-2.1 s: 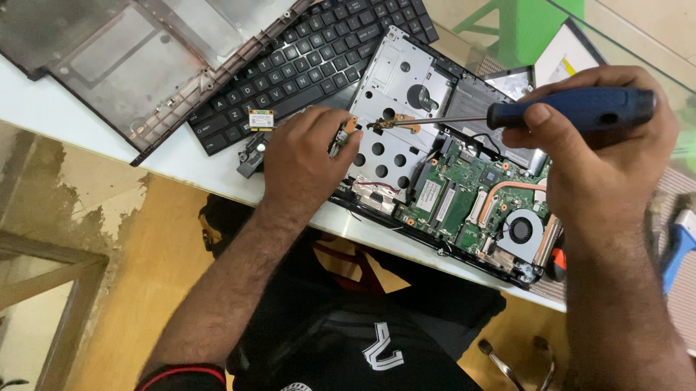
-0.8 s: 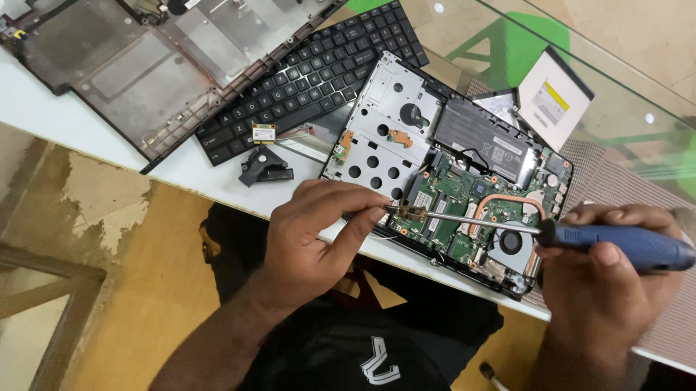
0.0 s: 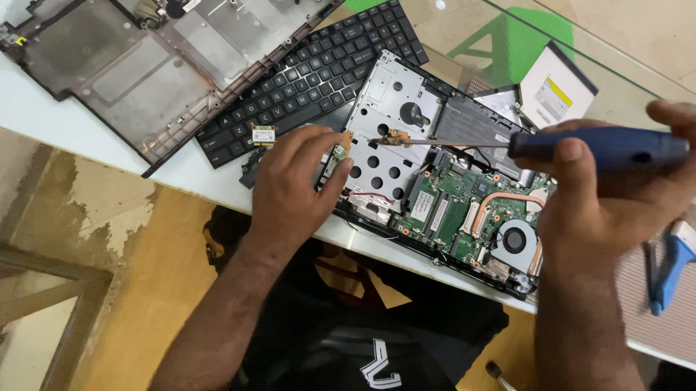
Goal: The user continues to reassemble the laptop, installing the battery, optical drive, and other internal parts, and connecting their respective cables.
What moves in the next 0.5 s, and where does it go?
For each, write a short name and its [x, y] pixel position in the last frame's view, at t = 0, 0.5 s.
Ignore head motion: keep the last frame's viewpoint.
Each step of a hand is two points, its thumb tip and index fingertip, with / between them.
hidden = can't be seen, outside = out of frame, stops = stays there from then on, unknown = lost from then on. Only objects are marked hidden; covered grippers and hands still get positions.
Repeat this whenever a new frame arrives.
blue-handled screwdriver: [527, 147] [461, 113]
right hand: [576, 141]/[648, 123] [473, 106]/[537, 78]

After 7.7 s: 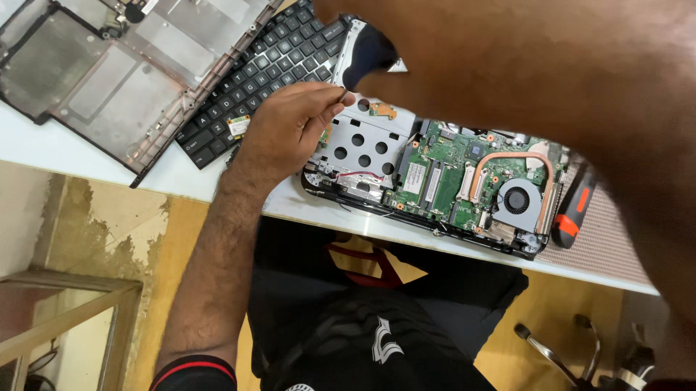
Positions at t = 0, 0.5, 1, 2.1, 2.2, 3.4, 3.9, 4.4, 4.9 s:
blue-handled screwdriver: [364, 60] [360, 84] [476, 64] [567, 184] [557, 194] [572, 213] [559, 225] [563, 230] [538, 213]
small orange circuit board: [383, 111] [383, 111] [383, 111] [383, 111] [383, 111] [383, 111] [383, 111] [354, 126] [289, 173]
left hand: [340, 110]/[349, 105] [341, 125]/[342, 93] [334, 154]/[324, 130] [330, 153]/[311, 137] [335, 154]/[309, 130] [235, 187]/[221, 165] [365, 132]/[367, 106] [340, 142]/[340, 130] [289, 188]/[280, 173]
right hand: [452, 93]/[451, 57] [365, 112]/[395, 82] [484, 92]/[498, 47] [603, 223]/[613, 176] [597, 231]/[607, 188] [600, 261]/[609, 238] [591, 264]/[600, 240] [594, 268]/[602, 249] [572, 251]/[583, 230]

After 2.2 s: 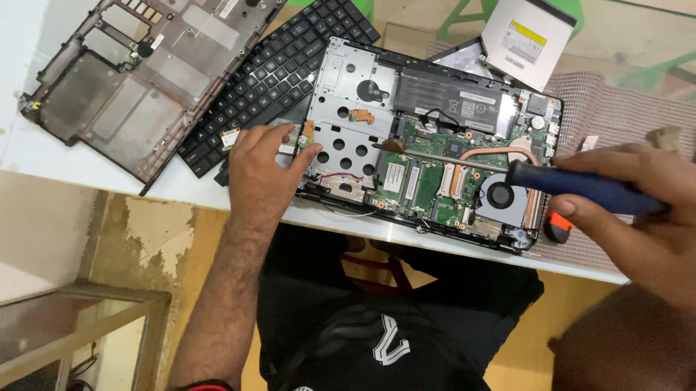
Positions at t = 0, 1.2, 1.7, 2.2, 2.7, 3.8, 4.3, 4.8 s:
blue-handled screwdriver: [522, 175] [558, 198] [542, 210] [549, 217] [522, 200] [523, 203] [521, 196] [555, 231]
small orange circuit board: [361, 115] [361, 115] [361, 115] [327, 124] [272, 170] [307, 161] [270, 154] [283, 148]
left hand: [319, 153]/[294, 133] [228, 186]/[216, 167] [349, 133]/[349, 108] [316, 139]/[315, 128] [274, 184]/[264, 170] [316, 180]/[297, 144] [265, 165]/[260, 163] [274, 157]/[270, 152]
right hand: [562, 207]/[569, 165] [587, 244]/[597, 221] [573, 247]/[584, 223] [580, 252]/[591, 233] [555, 235]/[568, 215] [556, 235]/[565, 215] [556, 220]/[559, 200] [591, 250]/[588, 244]

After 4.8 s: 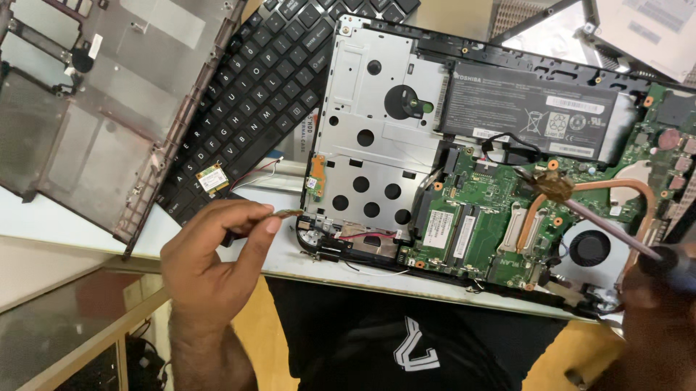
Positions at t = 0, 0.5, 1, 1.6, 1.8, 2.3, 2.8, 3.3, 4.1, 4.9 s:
blue-handled screwdriver: [642, 250] outside outside outside outside outside outside outside outside outside
small orange circuit board: [285, 214] [392, 240] [418, 265] [458, 307] [452, 306] [444, 305] [435, 300] [435, 291] [433, 275] [432, 299]
left hand: [275, 224]/[269, 217] [366, 258]/[379, 250] [423, 303]/[417, 279] [471, 331]/[469, 329] [465, 323]/[467, 324] [459, 326]/[463, 319] [448, 323]/[447, 313] [449, 329]/[441, 308] [443, 295]/[437, 286] [434, 325]/[429, 311]
right hand: [692, 282]/[690, 274] outside outside outside outside outside outside outside outside outside

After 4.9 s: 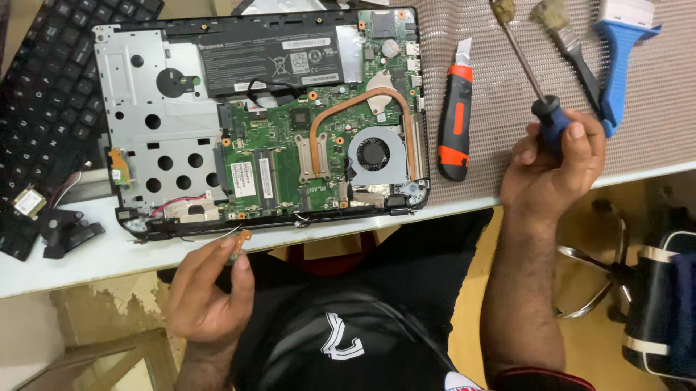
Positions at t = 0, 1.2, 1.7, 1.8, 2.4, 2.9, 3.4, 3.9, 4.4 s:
blue-handled screwdriver: [539, 98] [545, 137] [545, 120] [545, 116] [546, 95] stops
small orange circuit board: [239, 241] [41, 216] [23, 209] [21, 208] [4, 187] [15, 192] stops
black laptop speaker assembly with wires: [67, 232] [67, 232] [67, 232] [67, 232] [67, 232] [72, 234] [85, 247] [83, 256] [70, 255]
left hand: [241, 261]/[231, 250] [10, 225]/[5, 208] [30, 216]/[4, 197] [32, 216]/[9, 199] [23, 191]/outside [91, 265]/[55, 233] [99, 264]/[64, 249] [96, 268]/[70, 250] [89, 268]/[51, 254]
right hand: [576, 135]/[569, 128] [555, 143]/[557, 130] [581, 144]/[565, 127] [568, 139]/[558, 129] [570, 132]/[557, 115] [575, 134]/[574, 125] [573, 131]/[566, 124] [575, 130]/[565, 124] [575, 133]/[572, 124]

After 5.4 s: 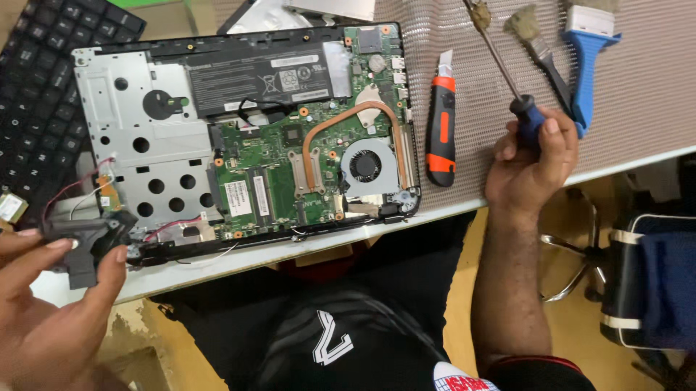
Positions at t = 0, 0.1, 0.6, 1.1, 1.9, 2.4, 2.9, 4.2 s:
blue-handled screwdriver: [515, 96] [515, 96] [507, 99] [498, 103] [510, 99] hidden hidden [473, 105]
black laptop speaker assembly with wires: [92, 243] [103, 227] [205, 228] [377, 191] [183, 229] [142, 253] [106, 263] [59, 340]
left hand: [127, 235]/[72, 232] [129, 227]/[78, 225] [232, 246]/[196, 229] [384, 217]/[390, 200] [202, 245]/[165, 226] [145, 272]/[137, 258] [83, 278]/[76, 259] [64, 345]/[52, 325]
right hand: [550, 131]/[541, 124] [550, 132]/[542, 124] [543, 131]/[534, 123] [535, 131]/[530, 124] [523, 133]/[517, 124] unknown

